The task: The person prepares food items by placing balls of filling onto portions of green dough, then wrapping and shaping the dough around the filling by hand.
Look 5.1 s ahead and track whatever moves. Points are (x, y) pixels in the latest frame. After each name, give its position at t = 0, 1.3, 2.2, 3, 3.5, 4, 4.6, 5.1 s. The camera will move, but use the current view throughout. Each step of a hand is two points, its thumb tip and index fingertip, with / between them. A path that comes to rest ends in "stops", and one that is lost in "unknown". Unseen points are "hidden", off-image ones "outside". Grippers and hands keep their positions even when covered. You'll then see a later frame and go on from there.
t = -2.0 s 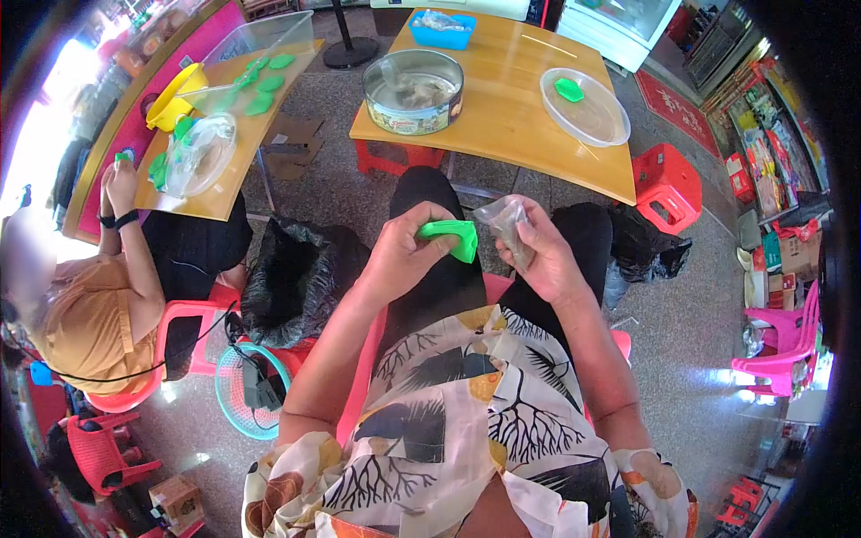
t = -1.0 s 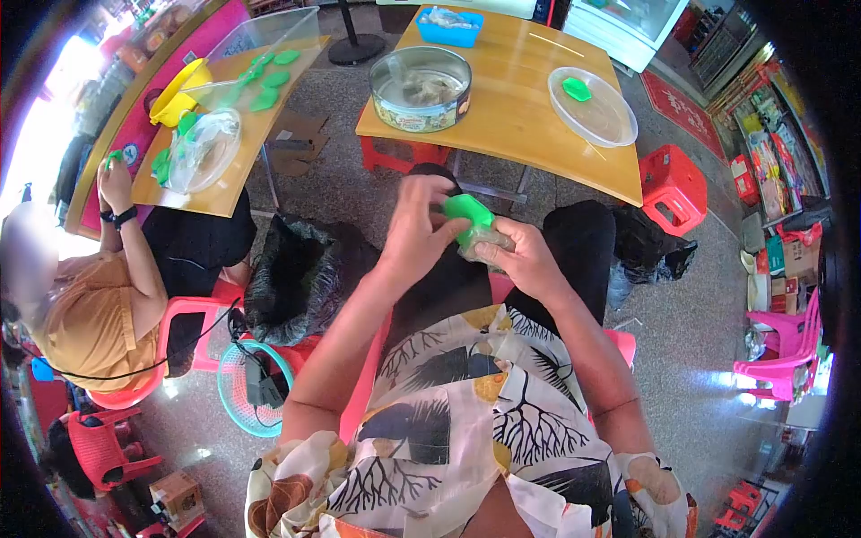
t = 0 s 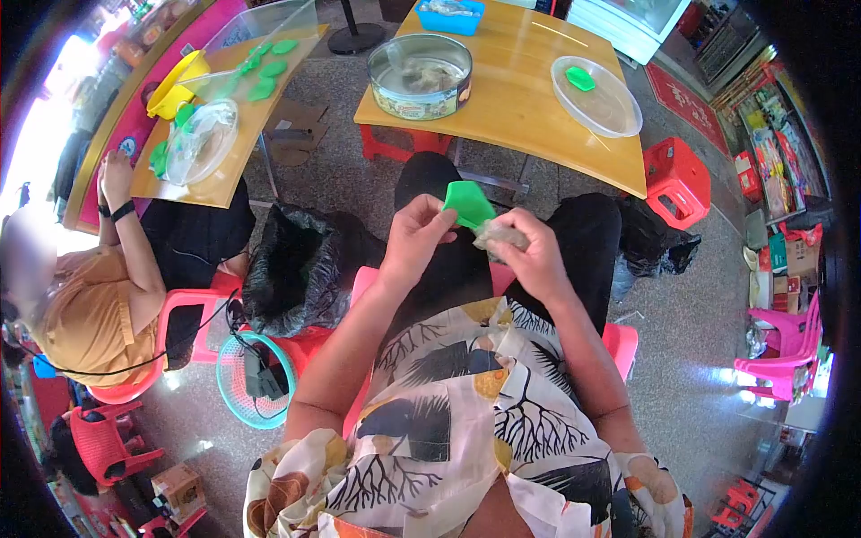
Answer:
green dough-like wrapper: (468, 204) (467, 224) (482, 220) (488, 226) (493, 226) (491, 229) (481, 259) (486, 263)
clear pouch of brownish filling: (500, 238) (496, 226) (508, 238) (508, 261) (516, 241) (512, 244) (507, 247) (507, 258)
left hand: (452, 209)/(450, 214) (469, 235)/(465, 237) (483, 248)/(482, 248) (487, 254)/(486, 252) (494, 262)/(497, 260) (493, 261)/(492, 255) (496, 275)/(491, 244) (501, 278)/(498, 245)
right hand: (494, 244)/(492, 228) (491, 219)/(491, 207) (503, 244)/(511, 239) (511, 263)/(506, 249) (498, 242)/(503, 223) (500, 247)/(498, 240) (501, 258)/(502, 247) (501, 263)/(503, 251)

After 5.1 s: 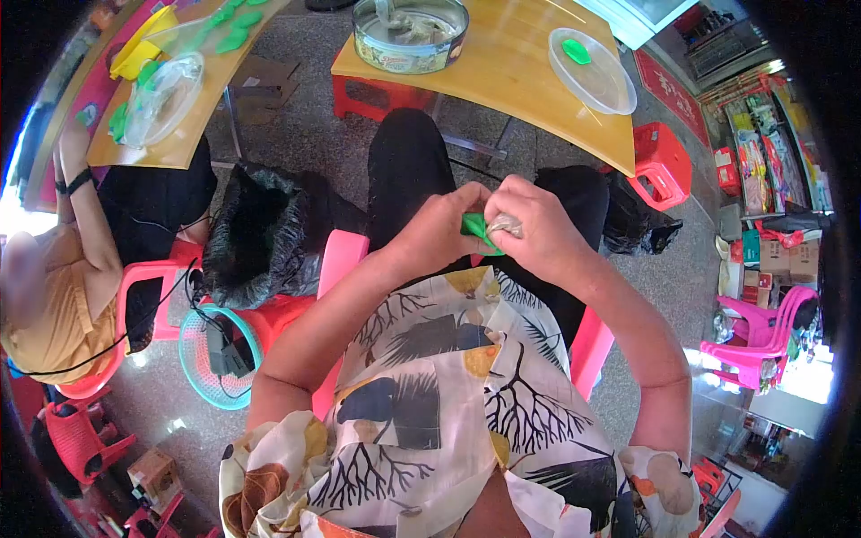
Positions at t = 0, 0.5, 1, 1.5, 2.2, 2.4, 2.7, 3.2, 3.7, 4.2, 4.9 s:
green dough-like wrapper: (478, 230) (482, 245) (483, 240) (468, 186) (450, 180) (457, 178) (463, 186) (461, 177) (471, 177) (471, 182) (482, 192)
clear pouch of brownish filling: (504, 226) (499, 246) (510, 223) (489, 212) (463, 210) (465, 209) (471, 209) (463, 217) stops
left hand: (494, 247)/(492, 212) (484, 257)/(485, 227) (491, 250)/(515, 181) (455, 187)/(453, 148) (444, 204)/(437, 193) (446, 198)/(441, 189) (452, 206)/(451, 200) (448, 202)/(444, 193) (460, 201)/(458, 196) (455, 196)/(457, 197) (473, 213)/(463, 204)
right hand: (497, 232)/(500, 219) (512, 257)/(495, 236) (504, 232)/(504, 214) (486, 191)/(487, 190) (464, 190)/(461, 189) (465, 190)/(465, 191) (465, 192)/(473, 197) (470, 195)/(472, 197) (475, 192)/(485, 188) (489, 196)/(476, 192) (488, 206)/(480, 207)

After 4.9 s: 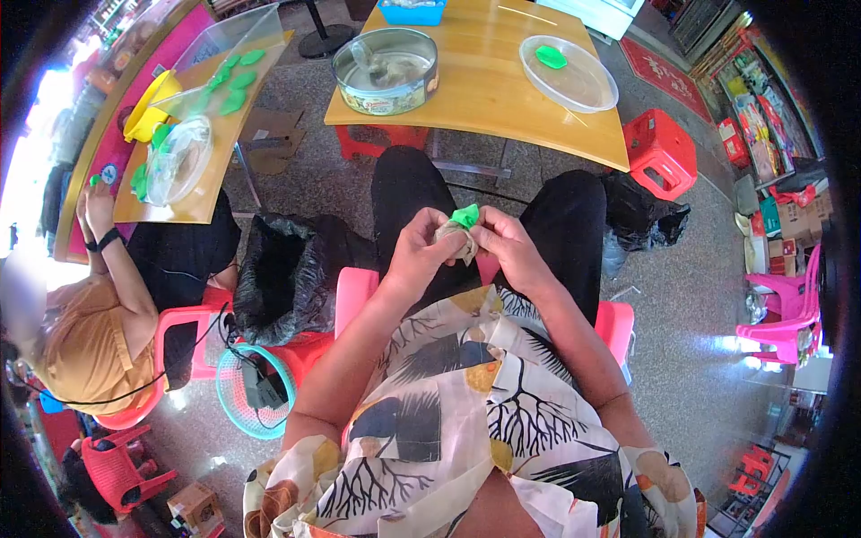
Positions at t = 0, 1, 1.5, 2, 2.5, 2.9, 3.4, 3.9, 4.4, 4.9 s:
green dough-like wrapper: (465, 215) (473, 222) (463, 226) (455, 220) (454, 226) (452, 233) (462, 223) (458, 217) (469, 218) (471, 210)
clear pouch of brownish filling: (457, 241) (471, 257) (464, 259) (472, 250) (468, 246) (475, 245) (485, 243) (477, 237) (480, 232) (483, 227)
left hand: (461, 236)/(451, 229) (468, 242)/(461, 237) (457, 242)/(447, 241) (461, 233)/(459, 237) (456, 243)/(452, 245) (455, 247)/(446, 251) (464, 233)/(459, 243) (454, 219)/(454, 233) (464, 232)/(455, 230) (464, 232)/(457, 223)
right hand: (472, 228)/(465, 230) (479, 236)/(483, 232) (470, 250)/(477, 242) (466, 263)/(470, 236) (473, 257)/(467, 242) (476, 267)/(465, 249) (480, 248)/(480, 229) (472, 241)/(472, 228) (466, 236)/(468, 219) (485, 209)/(483, 206)

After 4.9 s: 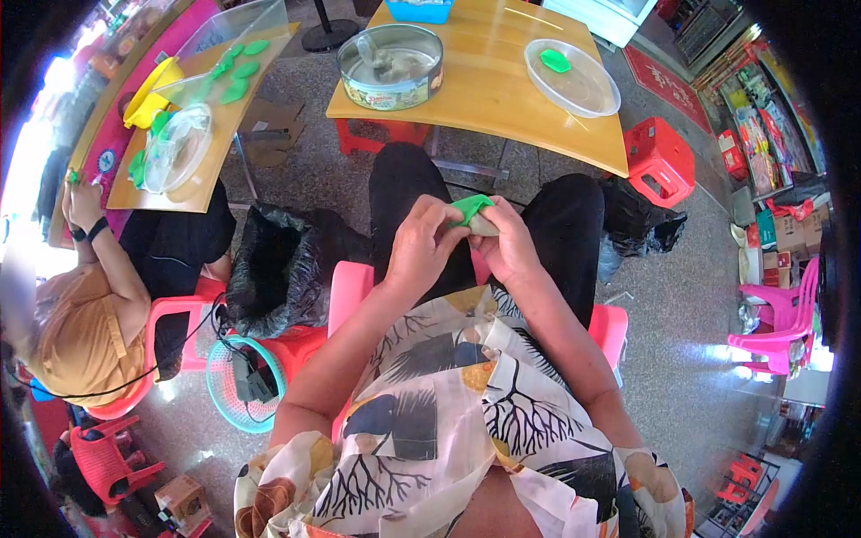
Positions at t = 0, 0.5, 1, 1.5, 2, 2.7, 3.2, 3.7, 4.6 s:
green dough-like wrapper: (470, 207) (470, 198) (459, 220) (460, 225) (455, 233) (466, 229) (464, 232) (466, 235) (458, 269)
clear pouch of brownish filling: (482, 225) (466, 217) (460, 243) (457, 248) (454, 256) (452, 242) (452, 243) (452, 244) (460, 296)
left hand: (462, 229)/(456, 220) (448, 213)/(442, 208) (452, 227)/(446, 227) (446, 239)/(448, 233) (456, 252)/(447, 232) (465, 244)/(455, 229) (465, 247)/(455, 230) (462, 250)/(455, 233) (465, 279)/(460, 255)
right hand: (484, 207)/(482, 204) (482, 204)/(481, 190) (463, 232)/(466, 224) (461, 242)/(467, 243) (471, 251)/(473, 247) (472, 247)/(475, 241) (473, 243)/(478, 240) (472, 254)/(478, 252) (472, 285)/(477, 285)

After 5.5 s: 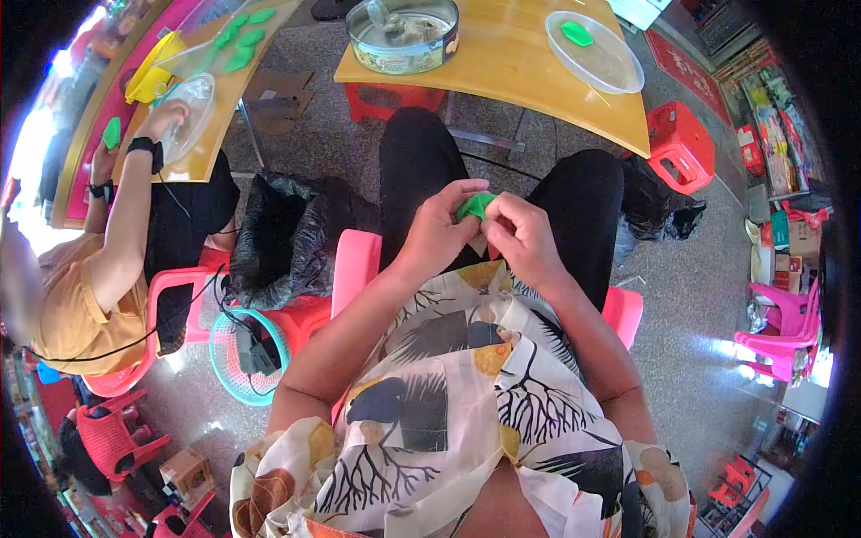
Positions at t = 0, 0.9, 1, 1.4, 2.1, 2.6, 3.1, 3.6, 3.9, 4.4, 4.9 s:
clear pouch of brownish filling: (478, 238) (479, 218) (477, 215) (478, 220) (480, 229) (473, 224) (476, 232) (480, 218) (483, 224) (488, 214) (481, 212)
left hand: (478, 219)/(487, 188) (478, 219)/(470, 194) (479, 218)/(470, 191) (475, 222)/(473, 198) (475, 226)/(478, 205) (471, 211)/(471, 193) (479, 215)/(475, 194) (476, 210)/(479, 183) (477, 221)/(476, 192) (476, 205)/(466, 194) (463, 215)/(458, 208)
right hand: (486, 222)/(493, 224) (493, 213)/(498, 209) (487, 216)/(493, 216) (483, 224)/(485, 227) (494, 222)/(494, 226) (488, 225)/(492, 221) (492, 227)/(497, 226) (496, 207)/(499, 200) (496, 208)/(499, 203) (484, 213)/(493, 200) (483, 207)/(485, 190)

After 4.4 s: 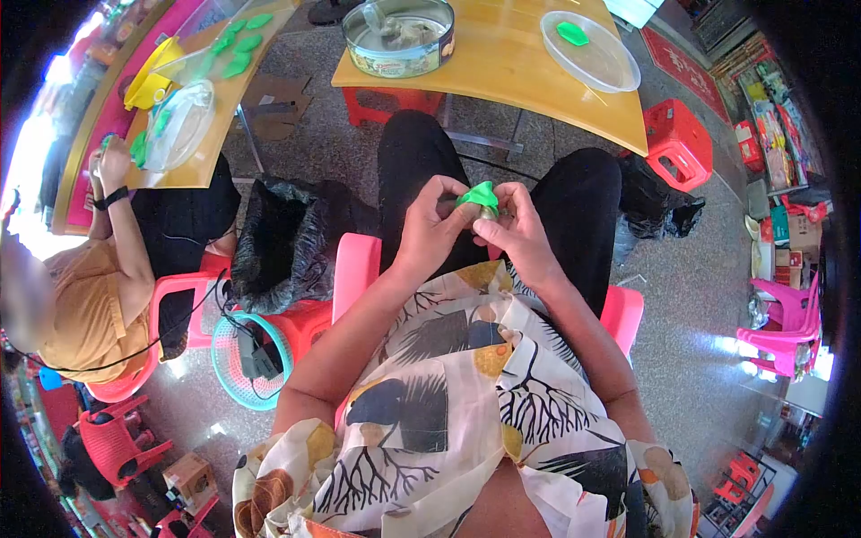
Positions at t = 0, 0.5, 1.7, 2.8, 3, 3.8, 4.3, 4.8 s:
left hand: (474, 206)/(464, 196) (461, 216)/(456, 209) (461, 207)/(454, 205) (470, 207)/(464, 197) (462, 196)/(460, 180) (472, 203)/(464, 190) (480, 193)/(479, 187) (473, 195)/(480, 189)
right hand: (482, 214)/(490, 202) (481, 209)/(483, 191) (474, 209)/(484, 200) (473, 216)/(480, 195) (481, 206)/(492, 188) (483, 212)/(490, 207) (502, 194)/(504, 190) (501, 212)/(502, 204)

